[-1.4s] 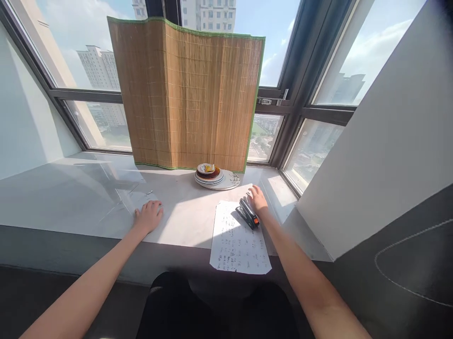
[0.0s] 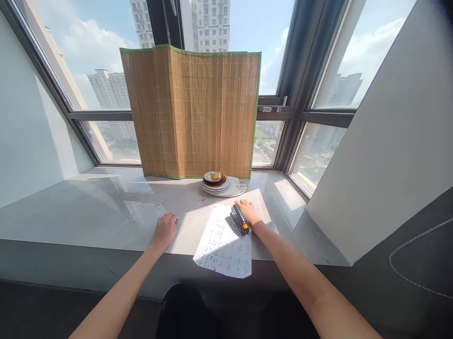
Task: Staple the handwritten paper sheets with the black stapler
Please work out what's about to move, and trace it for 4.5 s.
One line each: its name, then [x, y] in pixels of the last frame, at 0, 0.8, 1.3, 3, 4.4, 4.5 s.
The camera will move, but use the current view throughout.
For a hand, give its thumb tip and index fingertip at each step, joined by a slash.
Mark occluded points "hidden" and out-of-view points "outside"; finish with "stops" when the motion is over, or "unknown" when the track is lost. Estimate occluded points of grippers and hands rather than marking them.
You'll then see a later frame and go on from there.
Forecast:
black stapler: [239, 219] [244, 216] [245, 218] [214, 222] [244, 227] [243, 226]
handwritten paper sheets: [226, 241] [239, 239] stops
left hand: [180, 220]/[185, 221] [231, 230]/[232, 218] [229, 227]/[230, 218] [201, 208]/[212, 212] [217, 213]/[217, 221] unknown
right hand: [237, 208]/[234, 207] [247, 218]/[246, 212] [249, 223]/[250, 216] [213, 227]/[211, 229] [216, 221]/[212, 218] [216, 218]/[212, 217]

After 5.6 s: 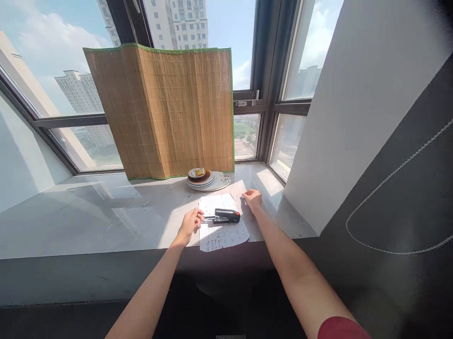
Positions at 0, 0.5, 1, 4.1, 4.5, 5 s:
left hand: [199, 208]/[204, 214] [199, 207]/[201, 212] [193, 201]/[196, 195] [268, 229]/[270, 230] [290, 256]/[299, 261] [273, 237]/[277, 241]
right hand: [244, 194]/[245, 196] [244, 196]/[243, 198] [239, 201]/[238, 201] stops

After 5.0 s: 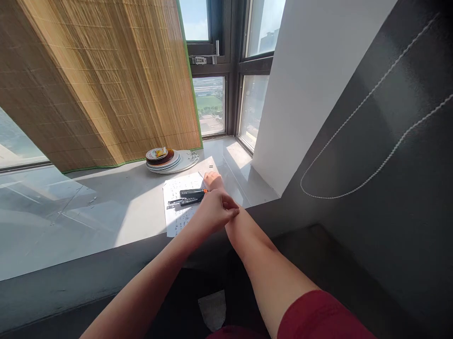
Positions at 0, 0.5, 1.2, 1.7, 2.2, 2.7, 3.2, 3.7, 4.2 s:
black stapler: [191, 197] [191, 197] [194, 198] [193, 197] [198, 193] [204, 183] [216, 183] [213, 187] [203, 177]
left hand: [236, 211]/[241, 214] [185, 183]/[185, 181] [178, 201]/[182, 200] [177, 202]/[182, 202] [179, 201]/[180, 192] [184, 194]/[185, 188] [184, 196]/[185, 190] [186, 198]/[188, 192] [189, 201]/[192, 194]
right hand: [211, 180]/[210, 179] [209, 180]/[208, 178] [204, 178]/[205, 183] [193, 201]/[196, 197] [196, 195]/[197, 193] [204, 182]/[205, 182] [215, 183]/[214, 178] [213, 187]/[208, 182] [204, 178]/[197, 172]

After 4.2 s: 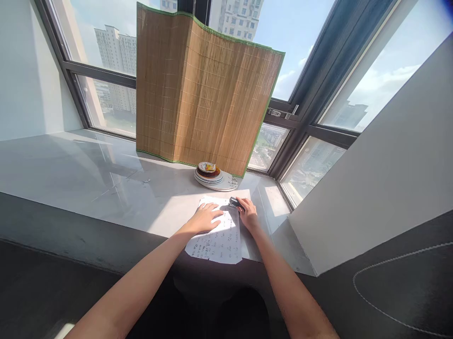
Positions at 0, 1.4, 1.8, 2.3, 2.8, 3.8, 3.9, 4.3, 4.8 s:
left hand: [220, 221]/[224, 215] [220, 213]/[227, 207] stops

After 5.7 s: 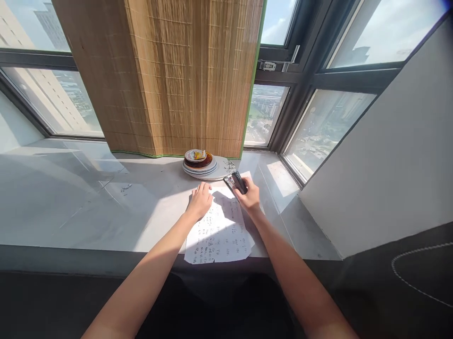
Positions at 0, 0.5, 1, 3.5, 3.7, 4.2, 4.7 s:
black stapler: [236, 184] [213, 202] stops
bamboo mat with green trim: [172, 69] [172, 69] [172, 69] [213, 60] [199, 54] stops
left hand: [208, 194]/[212, 191] [177, 197]/[184, 191] [159, 200]/[161, 193] [156, 200]/[160, 194] [157, 200]/[160, 194] [159, 199]/[161, 193] [198, 210]/[204, 200]
right hand: [235, 187]/[237, 184] [216, 207]/[215, 202] [236, 156]/[242, 155] [287, 128]/[290, 118] [262, 147]/[264, 142] [231, 199]/[231, 193] [223, 212]/[219, 199]

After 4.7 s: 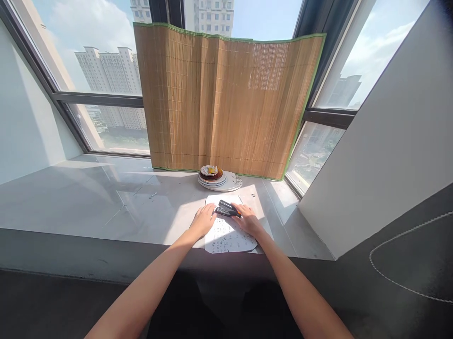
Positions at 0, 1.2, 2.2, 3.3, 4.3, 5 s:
black stapler: [227, 209] [228, 211] [226, 211] hidden [248, 217] [192, 216]
handwritten paper sheets: [228, 226] [228, 226] [228, 224] [226, 227] hidden [192, 234]
left hand: [213, 214]/[218, 206] [209, 207]/[212, 198] [208, 208]/[213, 206] [210, 212]/[210, 210] [209, 209]/[212, 211] [171, 208]/[175, 203]
right hand: [234, 216]/[230, 205] [235, 215]/[240, 214] [230, 214]/[228, 207] unknown

